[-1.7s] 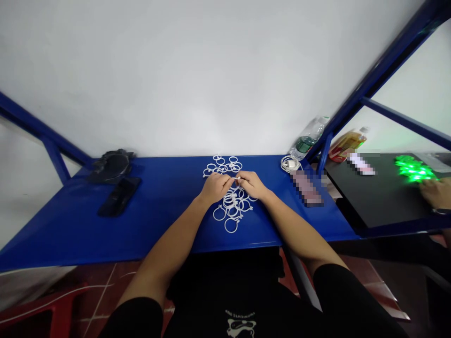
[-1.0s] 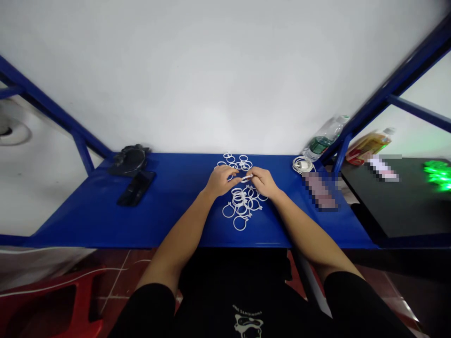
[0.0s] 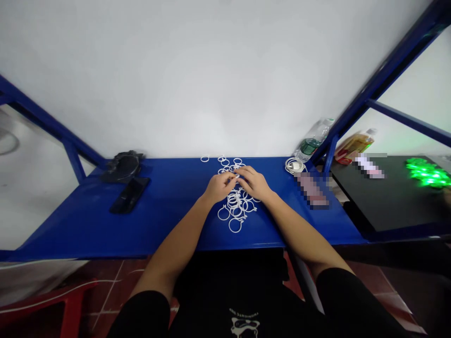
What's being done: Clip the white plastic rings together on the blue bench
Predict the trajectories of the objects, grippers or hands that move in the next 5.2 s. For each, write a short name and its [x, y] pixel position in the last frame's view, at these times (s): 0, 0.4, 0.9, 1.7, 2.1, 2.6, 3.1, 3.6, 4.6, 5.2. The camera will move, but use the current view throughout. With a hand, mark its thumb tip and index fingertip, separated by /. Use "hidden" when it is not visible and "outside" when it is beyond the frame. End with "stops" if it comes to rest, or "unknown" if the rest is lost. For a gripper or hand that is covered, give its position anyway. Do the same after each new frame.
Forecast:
white plastic ring: hidden hidden hidden [224, 180] [219, 176] [219, 176] [219, 176] [216, 172] [217, 171] [226, 175]
left hand: [235, 179]/[234, 180] [237, 178]/[237, 176] [231, 180]/[233, 184] [222, 178]/[223, 175] [218, 169]/[220, 169] [239, 181]/[240, 178] [218, 174]/[217, 172] [215, 169]/[215, 167] [209, 172]/[215, 173] [221, 175]/[226, 173]
right hand: [238, 180]/[233, 172] [241, 177]/[237, 178] [237, 182]/[234, 181] [240, 178]/[240, 180] [242, 176]/[238, 173] [243, 174]/[240, 173] [247, 171]/[244, 169] [248, 170]/[245, 168] [253, 173]/[247, 177] [247, 176]/[240, 173]

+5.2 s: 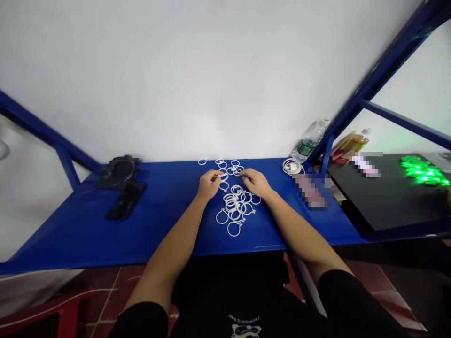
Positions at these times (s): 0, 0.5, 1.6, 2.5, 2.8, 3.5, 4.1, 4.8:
white plastic ring: [223, 177] [226, 185] hidden hidden hidden hidden hidden hidden
white plastic ring: [223, 172] [223, 172] [221, 170] [215, 175] [216, 176] [223, 185] [230, 188] hidden
left hand: [219, 177]/[223, 174] [232, 183]/[231, 188] [219, 175]/[220, 171] [219, 173]/[220, 169] [217, 175]/[222, 172] [219, 179]/[227, 181] [229, 186]/[234, 184] [233, 177]/[236, 174]

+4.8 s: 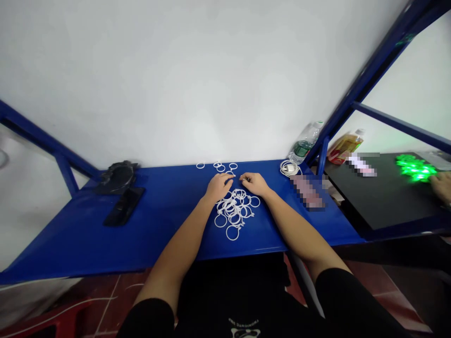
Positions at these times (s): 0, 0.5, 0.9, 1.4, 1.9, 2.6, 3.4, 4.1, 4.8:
white plastic ring: [233, 166] [233, 166] [233, 166] [233, 166] [235, 172] [246, 180] [244, 182] [240, 180] hidden
white plastic ring: [230, 174] [225, 178] [221, 181] [220, 181] hidden hidden hidden hidden hidden
white plastic ring: [221, 168] [221, 168] [221, 168] [221, 168] [221, 168] [221, 169] [215, 179] [227, 180] [234, 184]
white plastic ring: [217, 165] [217, 165] [217, 165] [217, 165] [217, 165] [217, 166] [215, 176] [228, 178] [229, 183]
left hand: [231, 181]/[234, 178] [223, 185]/[226, 180] [220, 182]/[224, 179] [218, 183]/[223, 186] [226, 190]/[234, 188] [224, 175]/[224, 173] [215, 183]/[216, 172] [229, 180]/[230, 173] [228, 185]/[236, 173]
right hand: [244, 182]/[239, 181] [244, 183]/[238, 182] [245, 184]/[241, 188] [241, 182]/[233, 181] [236, 174]/[232, 171] [245, 177]/[243, 176] [248, 183]/[245, 185] [242, 188]/[237, 184] [238, 185]/[237, 183]

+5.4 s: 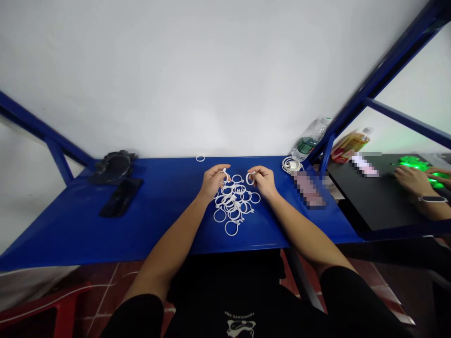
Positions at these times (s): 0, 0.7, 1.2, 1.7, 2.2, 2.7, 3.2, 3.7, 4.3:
white plastic ring: [200, 158] [200, 158] [200, 158] [200, 158] [200, 158] [200, 158] [201, 158] [210, 166] [226, 179]
white plastic ring: [249, 178] [240, 179] [245, 179] [241, 176] hidden hidden hidden hidden hidden
white plastic ring: [225, 175] [226, 174] [227, 175] [232, 179] [235, 180] [236, 182] hidden hidden hidden
left hand: [225, 174]/[229, 167] [226, 173]/[229, 164] [226, 170]/[227, 168] [227, 176]/[228, 175] [227, 180]/[230, 180] [233, 183]/[238, 179] [210, 169]/[206, 159] [210, 171]/[212, 171] [231, 178]/[233, 178]
right hand: [252, 173]/[248, 173] [248, 177]/[241, 175] [249, 177]/[242, 173] [241, 178]/[239, 175] [242, 179]/[239, 177] [242, 178]/[239, 177] [243, 178]/[240, 180] [243, 177]/[240, 177] [241, 182]/[237, 172]

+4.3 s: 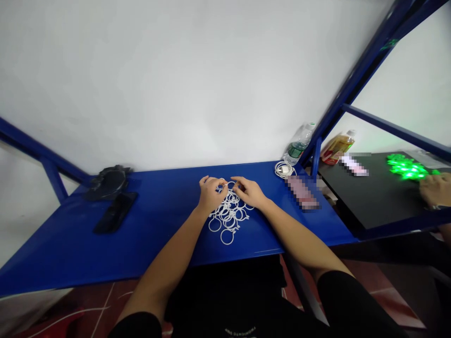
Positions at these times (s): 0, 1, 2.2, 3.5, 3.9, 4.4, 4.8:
left hand: [225, 185]/[227, 185] [217, 186]/[221, 187] [222, 190]/[227, 186] [230, 199]/[229, 194] [230, 193]/[229, 186] [231, 188]/[230, 188] [232, 186]/[230, 188]

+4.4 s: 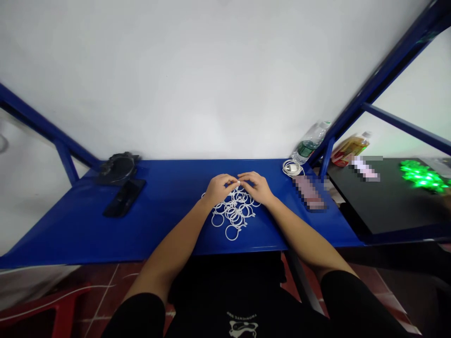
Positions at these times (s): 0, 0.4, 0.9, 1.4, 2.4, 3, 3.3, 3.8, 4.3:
white plastic ring: [237, 183] [238, 182] [238, 183] [237, 177] [247, 168] [242, 176] [235, 170] stops
left hand: [239, 182]/[238, 183] [240, 181]/[238, 183] [239, 181]/[236, 184] [236, 177]/[234, 177] [237, 176]/[239, 175] [241, 189]/[240, 191] [237, 188]/[237, 190] [241, 189]/[239, 185] [242, 193]/[240, 192]
right hand: [241, 182]/[238, 182] [242, 184]/[238, 183] [241, 183]/[238, 183] [238, 185]/[237, 181] [247, 174]/[243, 173] [248, 178]/[243, 175] [245, 182]/[241, 181] [246, 183]/[239, 180] [242, 184]/[238, 181]

